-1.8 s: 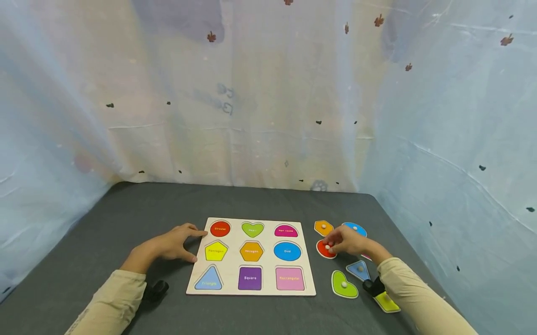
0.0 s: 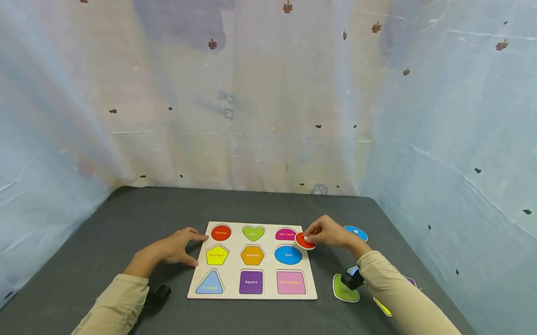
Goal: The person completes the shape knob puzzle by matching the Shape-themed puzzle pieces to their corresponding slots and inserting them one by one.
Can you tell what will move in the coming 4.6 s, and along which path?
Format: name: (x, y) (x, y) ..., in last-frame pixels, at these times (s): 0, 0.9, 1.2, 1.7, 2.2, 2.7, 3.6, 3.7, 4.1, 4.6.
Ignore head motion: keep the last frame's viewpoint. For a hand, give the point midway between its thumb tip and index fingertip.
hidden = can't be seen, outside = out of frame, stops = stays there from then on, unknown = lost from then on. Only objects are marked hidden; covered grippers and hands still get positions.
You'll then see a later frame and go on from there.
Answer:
red circle puzzle piece: (305, 241) (276, 234) (268, 234) (258, 234) (252, 232) (242, 231) (226, 230) (225, 230) (222, 232) (219, 232)
right hand: (302, 240) (272, 234) (265, 234) (254, 234) (247, 232) (237, 231) (222, 230) (221, 230) (218, 231) (216, 232)

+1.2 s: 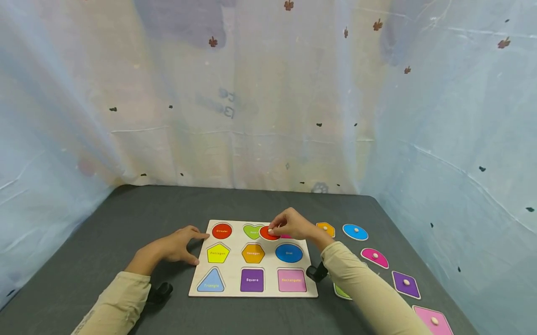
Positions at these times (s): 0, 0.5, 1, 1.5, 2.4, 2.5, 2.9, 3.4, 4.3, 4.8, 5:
red circle puzzle piece: (269, 233) (259, 232) (253, 231) (243, 229) (227, 229) (226, 229) stops
right hand: (266, 233) (255, 232) (248, 230) (238, 229) (223, 229) (222, 229) (219, 230) (217, 231) (217, 230) (223, 226) (224, 226)

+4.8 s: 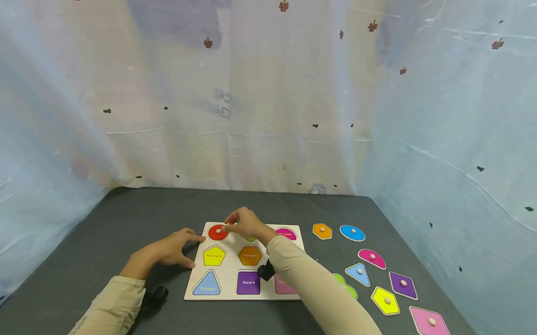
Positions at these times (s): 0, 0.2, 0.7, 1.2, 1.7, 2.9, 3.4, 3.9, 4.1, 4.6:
right hand: (219, 228) (220, 228) (226, 230) (241, 229) (252, 236) (289, 249) (307, 257) (324, 268) (330, 275) (341, 290)

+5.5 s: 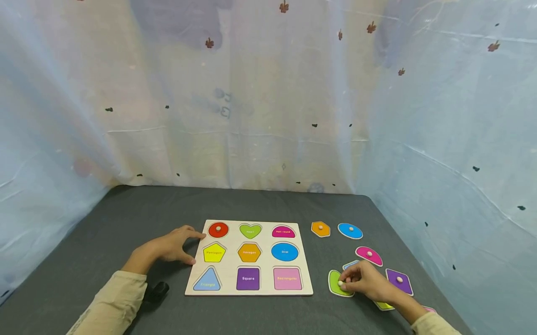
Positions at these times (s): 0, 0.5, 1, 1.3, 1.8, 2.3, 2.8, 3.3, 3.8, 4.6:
green heart puzzle piece: (339, 284) (336, 278) (326, 260) (317, 252) (300, 242) (279, 229) (268, 225) (260, 224) (256, 223) (254, 225)
right hand: (337, 289) (335, 281) (325, 263) (316, 254) (298, 243) (279, 230) (265, 227) (259, 224) (254, 223) (252, 225)

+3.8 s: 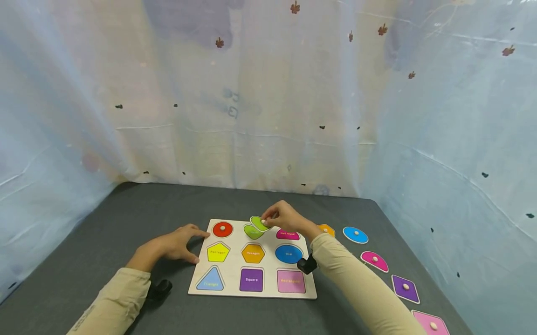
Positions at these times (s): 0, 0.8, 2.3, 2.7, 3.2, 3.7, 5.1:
right hand: (259, 223) (257, 225) (251, 231) (251, 232) (250, 228) (254, 229) (276, 236)

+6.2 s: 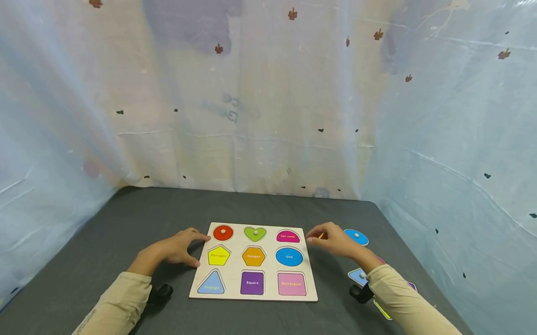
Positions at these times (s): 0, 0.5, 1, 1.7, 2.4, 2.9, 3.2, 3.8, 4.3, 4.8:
magenta semicircle puzzle piece: (382, 261) (382, 261) (382, 261) (382, 261) (382, 261) (374, 264) (375, 265) (375, 264) (372, 259) (364, 255)
right hand: (304, 241) (313, 243) (321, 243) (337, 241) (360, 251) (369, 262) (372, 264) (373, 264) (370, 259) (362, 255)

